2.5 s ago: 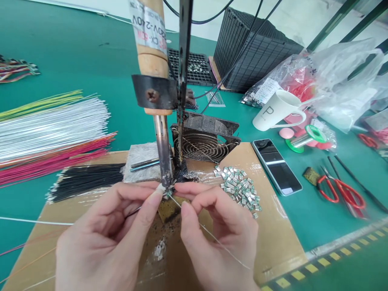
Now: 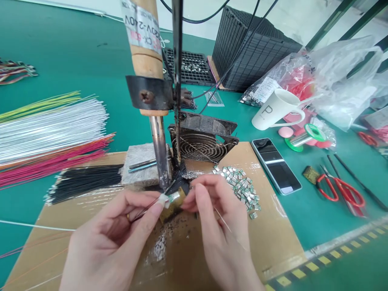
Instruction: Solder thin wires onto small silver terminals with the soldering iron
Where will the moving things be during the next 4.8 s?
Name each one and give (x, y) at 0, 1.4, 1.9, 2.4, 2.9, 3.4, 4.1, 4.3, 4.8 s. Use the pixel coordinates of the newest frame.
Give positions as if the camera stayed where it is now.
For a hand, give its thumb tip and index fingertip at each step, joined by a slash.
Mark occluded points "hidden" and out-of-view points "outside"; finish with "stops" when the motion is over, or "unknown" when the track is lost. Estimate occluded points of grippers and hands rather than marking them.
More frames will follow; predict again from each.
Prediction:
small silver terminal with thin wires: (169, 199) (165, 196) stops
strand of silver solder wire: (223, 221) (211, 231) (208, 230) (207, 231) (207, 232) (206, 229) (207, 231) stops
left hand: (158, 215)/(147, 206) (156, 205)/(147, 201) (159, 201)/(150, 196) (157, 201)/(150, 199) (158, 202)/(151, 196) (159, 199)/(151, 194) (157, 209)/(148, 199) (157, 206)/(147, 197) (159, 204)/(149, 199)
right hand: (193, 192)/(187, 200) (194, 210)/(193, 224) (185, 211)/(188, 222) (184, 212)/(187, 224) stops

